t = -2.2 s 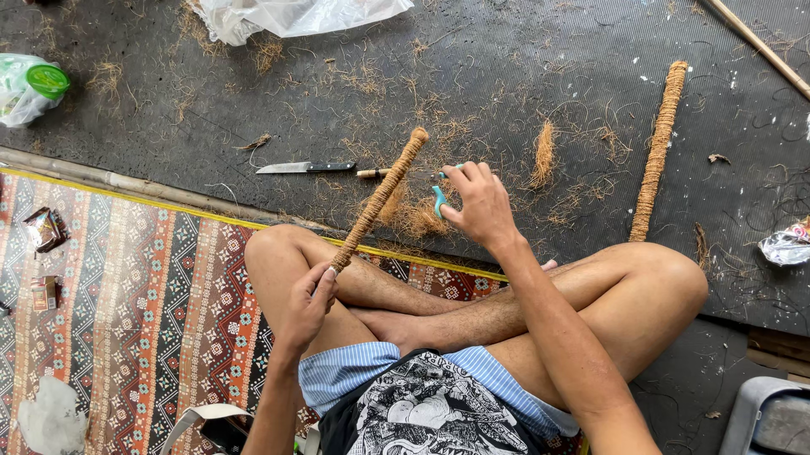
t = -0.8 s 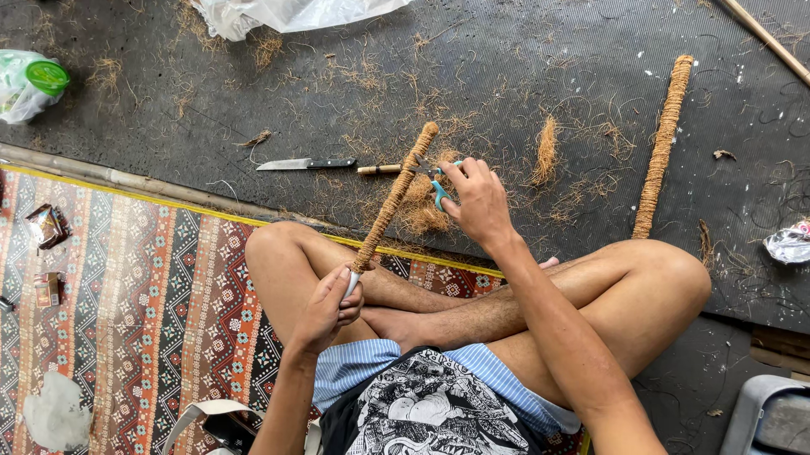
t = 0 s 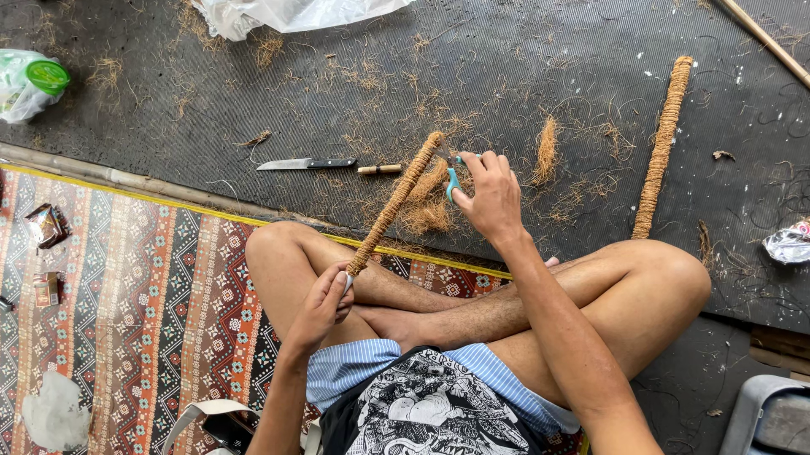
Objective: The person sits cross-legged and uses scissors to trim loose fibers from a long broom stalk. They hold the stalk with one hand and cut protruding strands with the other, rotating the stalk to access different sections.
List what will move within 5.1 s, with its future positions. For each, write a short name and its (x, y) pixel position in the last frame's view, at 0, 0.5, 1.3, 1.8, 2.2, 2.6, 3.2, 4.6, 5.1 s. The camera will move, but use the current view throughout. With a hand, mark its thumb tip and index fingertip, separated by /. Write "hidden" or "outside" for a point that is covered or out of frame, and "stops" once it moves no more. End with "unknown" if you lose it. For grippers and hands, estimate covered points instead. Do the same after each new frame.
coir-wrapped stick with white end: (392, 207) (393, 207) (379, 211) (373, 216) (367, 217) stops
left hand: (343, 276)/(358, 266) (344, 277)/(353, 261) (334, 273)/(335, 254) (324, 275)/(323, 254) (319, 277)/(317, 252) (315, 273)/(312, 249) stops
right hand: (457, 189)/(464, 158) (461, 183)/(473, 153) (452, 188)/(465, 165) (449, 195)/(456, 181) (447, 200)/(458, 171) (448, 201)/(459, 174) (452, 200)/(461, 175) (455, 181)/(459, 158) (455, 183)/(460, 157)

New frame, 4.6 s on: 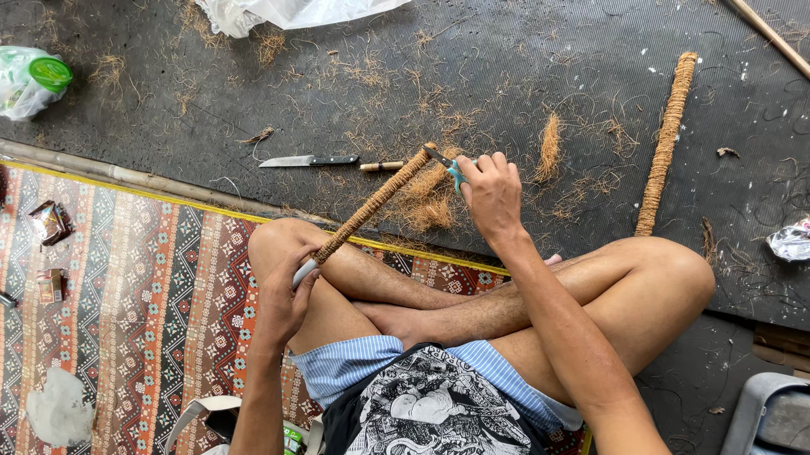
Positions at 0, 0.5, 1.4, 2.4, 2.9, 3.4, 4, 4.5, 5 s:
coir-wrapped stick with white end: (364, 214) (363, 212) (365, 213) (371, 211) (368, 216) (425, 193) (420, 188) stops
blue-handled scissors: (451, 168) (453, 168) (457, 170) (461, 172) (470, 166) (462, 168) (477, 163) (469, 163) (469, 166)
left hand: (317, 269)/(316, 246) (315, 269)/(313, 246) (316, 270)/(312, 246) (313, 272)/(322, 249) (316, 274)/(321, 250) (392, 266)/(392, 242) (380, 266)/(385, 241) (371, 264)/(383, 245) (370, 263)/(382, 246)
right hand: (457, 179)/(460, 156) (457, 182)/(462, 155) (459, 186)/(469, 156) (463, 183)/(466, 160) (469, 183)/(476, 159) (466, 182)/(469, 163) (478, 176)/(481, 149) (472, 178)/(480, 148) (470, 180)/(475, 152)

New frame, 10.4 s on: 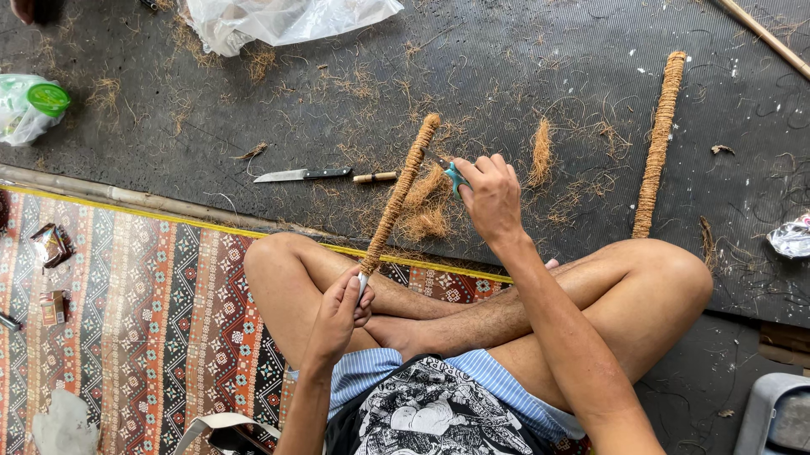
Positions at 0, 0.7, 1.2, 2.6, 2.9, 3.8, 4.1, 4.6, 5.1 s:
left hand: (357, 279)/(372, 265) (354, 276)/(378, 269) (358, 279)/(371, 259) (367, 282)/(379, 262) (366, 281)/(385, 275) (362, 284)/(389, 285) (359, 285)/(386, 283) (356, 285)/(380, 281) (354, 287)/(376, 285)
right hand: (455, 183)/(456, 158) (452, 187)/(455, 160) (443, 193)/(450, 162) (446, 183)/(454, 171) (446, 188)/(456, 167) (457, 184)/(471, 152) (460, 189)/(470, 157) (459, 190)/(464, 162) (463, 182)/(467, 164)

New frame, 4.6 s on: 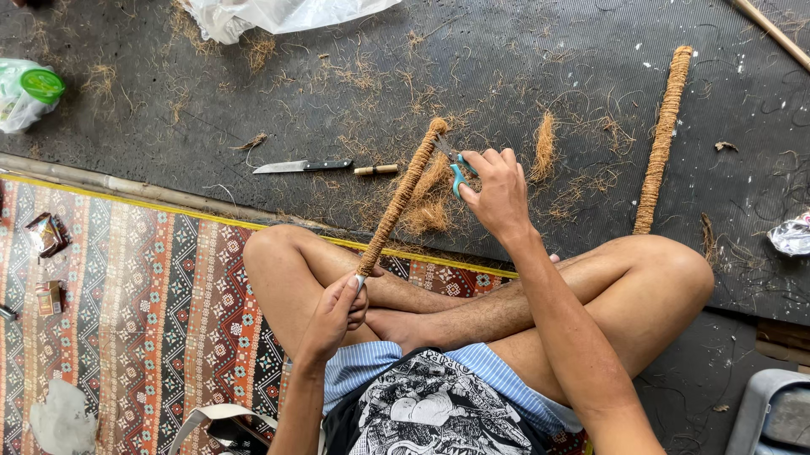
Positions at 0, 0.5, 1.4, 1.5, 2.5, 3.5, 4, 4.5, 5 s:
blue-handled scissors: (457, 166) (462, 166) (458, 167) (458, 167) (454, 164) (459, 169) (442, 177) stops
right hand: (459, 183)/(465, 154) (464, 175)/(467, 156) (460, 180)/(469, 149) (458, 181)/(468, 149) (460, 184)/(464, 150) (461, 182)/(463, 157) (447, 198)/(449, 162) (452, 194)/(453, 162) (450, 191)/(452, 162)

